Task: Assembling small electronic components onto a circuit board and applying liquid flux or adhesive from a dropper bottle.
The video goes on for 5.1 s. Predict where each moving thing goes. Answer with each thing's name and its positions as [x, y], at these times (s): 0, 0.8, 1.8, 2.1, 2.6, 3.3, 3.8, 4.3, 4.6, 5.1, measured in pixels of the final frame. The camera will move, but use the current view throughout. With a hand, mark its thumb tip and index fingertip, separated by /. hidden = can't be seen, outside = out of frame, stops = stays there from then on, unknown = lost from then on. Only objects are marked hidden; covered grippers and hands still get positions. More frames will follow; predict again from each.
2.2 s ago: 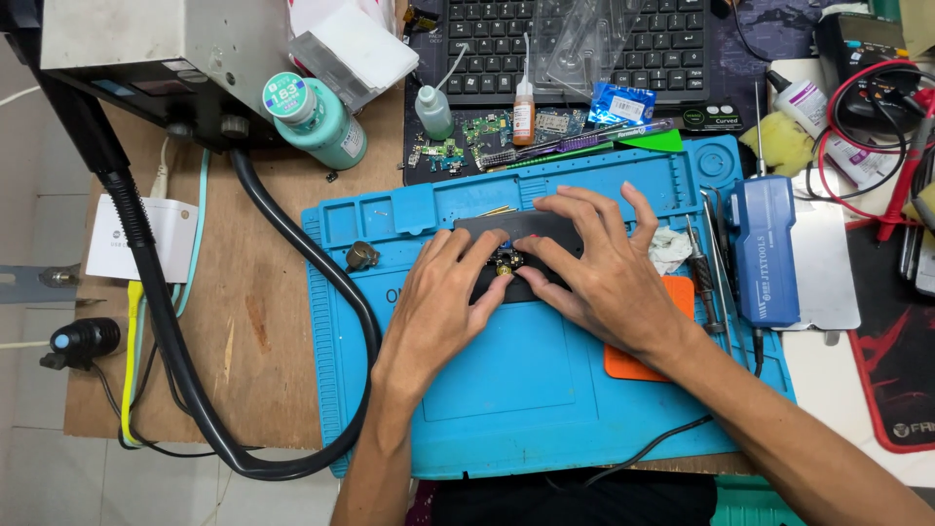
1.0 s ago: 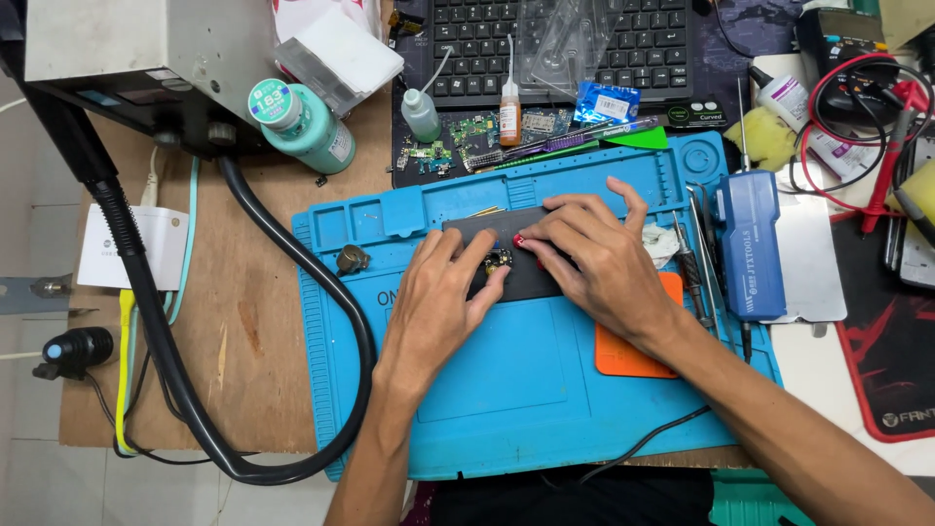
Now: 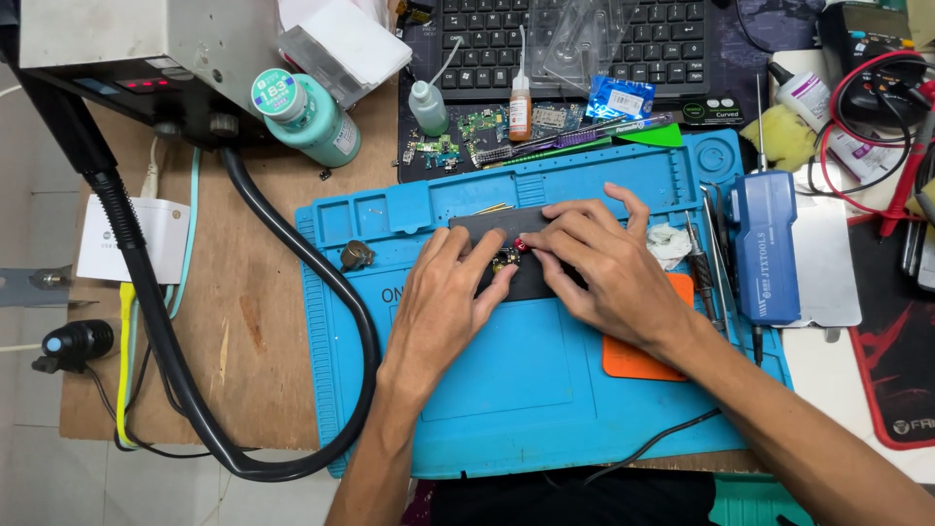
red magnetic pin: hidden [546, 265] [518, 267] stops
left hand: [509, 268]/[503, 243] [508, 277]/[501, 240] [506, 276]/[504, 242] [506, 276]/[505, 242] [484, 275]/[486, 259] [474, 268]/[478, 264] [467, 272]/[465, 263] [476, 267]/[470, 265] [477, 266]/[471, 266] [493, 283]/[493, 239]
right hand: [536, 250]/[531, 251] [550, 271]/[554, 265] [531, 265]/[534, 268] [531, 264]/[535, 267] [528, 274]/[528, 253] [510, 266]/[510, 246] [523, 270]/[523, 245] stops

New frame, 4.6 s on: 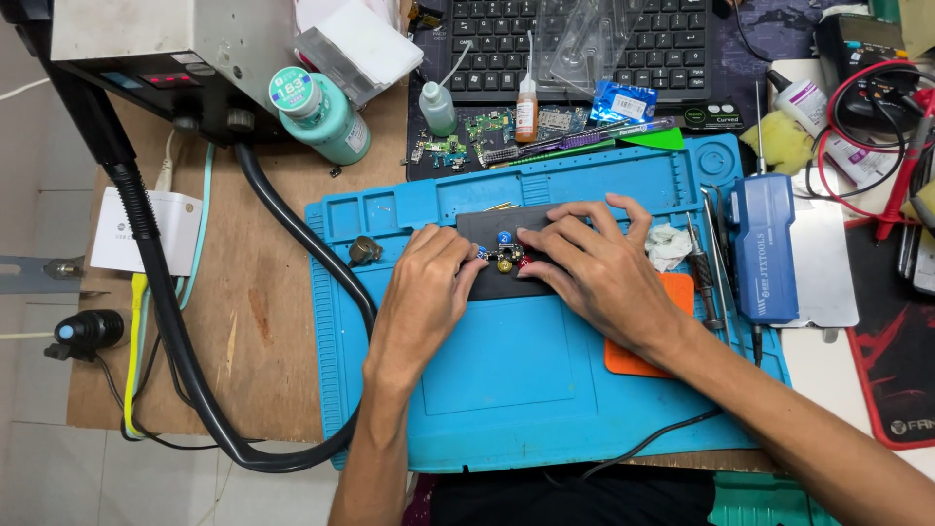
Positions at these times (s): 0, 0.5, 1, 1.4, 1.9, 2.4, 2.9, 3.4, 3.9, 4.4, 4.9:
black rectangular fixture plate: [519, 253] [519, 253] [519, 253] [527, 253] [525, 267] [541, 252] [549, 256] stops
red magnetic pin: [526, 242] [526, 242] [526, 242] [526, 242] [537, 263] [553, 256] stops
red magnetic pin: [523, 262] [523, 262] [523, 262] [523, 262] [522, 280] [530, 255] stops
blue magnetic pin: [482, 253] [483, 255] [483, 255] [487, 252] [492, 248] [535, 207] [543, 208] stops
left hand: [483, 261]/[478, 261] [500, 277]/[500, 234] [511, 283]/[503, 228] [508, 306]/[499, 216] [470, 258]/[481, 205] [520, 194]/[558, 177] [495, 329]/[528, 250] [508, 316]/[517, 237] [440, 300]/[450, 212] [507, 185]/[524, 165] [541, 110]/[523, 88]
right hand: [522, 263]/[530, 240] [523, 266]/[530, 237] [527, 290]/[531, 223] [548, 300]/[547, 215] [523, 327]/[550, 231] [563, 304]/[590, 230] [548, 387]/[568, 282] [547, 403]/[537, 335] [470, 295]/[489, 223] [564, 246]/[583, 253] [587, 184]/[594, 189]

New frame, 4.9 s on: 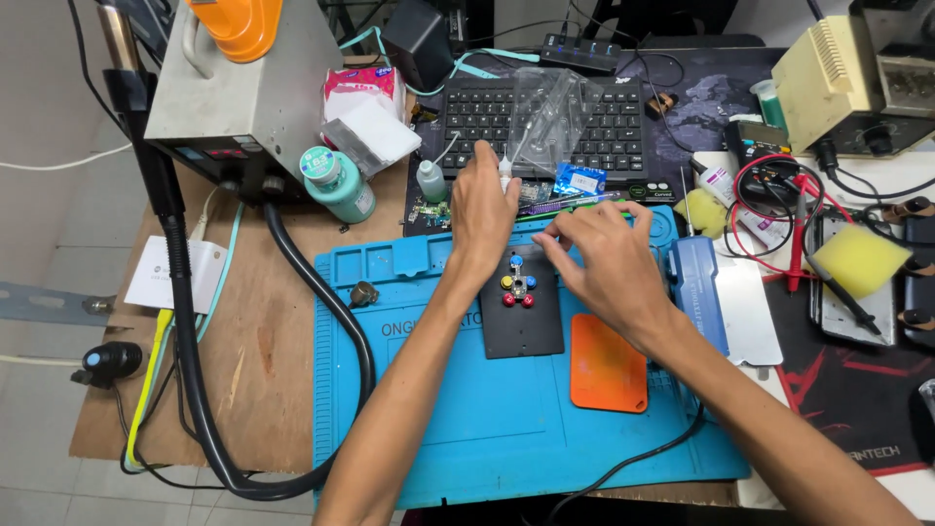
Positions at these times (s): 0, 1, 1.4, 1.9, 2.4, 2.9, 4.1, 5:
amber flux dropper bottle: [505, 178] [537, 233] [566, 254] [572, 265] [559, 280] [553, 283] [553, 282] [575, 249]
left hand: [511, 181]/[497, 164] [555, 233]/[530, 230] [483, 220]/[493, 220] [464, 227]/[495, 231] [472, 234]/[507, 237] stops
right hand: [545, 236]/[551, 240] [539, 253]/[541, 224] [555, 266]/[558, 239] [563, 275]/[556, 250] [552, 289]/[547, 267] [547, 291]/[540, 272] [544, 288]/[539, 273] [573, 259]/[578, 228]

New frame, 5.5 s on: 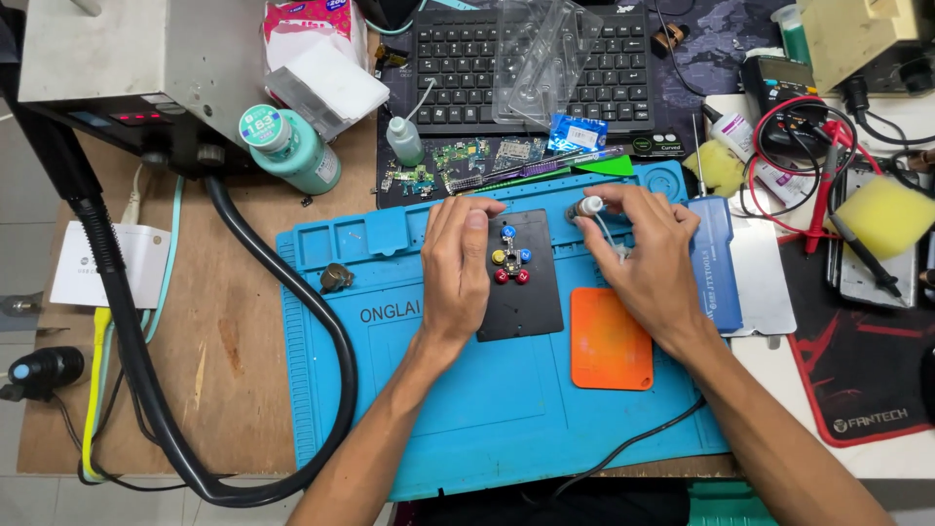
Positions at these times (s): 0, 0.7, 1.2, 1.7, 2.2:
amber flux dropper bottle: [593, 207] [576, 216] stops
left hand: [470, 213]/[505, 213] [320, 220]/[373, 223] [207, 219]/[227, 174] [197, 218]/[229, 171] [138, 211]/[135, 192]
right hand: [584, 220]/[589, 195] [546, 261]/[578, 192] [441, 290]/[420, 261] [404, 309]/[378, 285] [349, 351]/[323, 336]

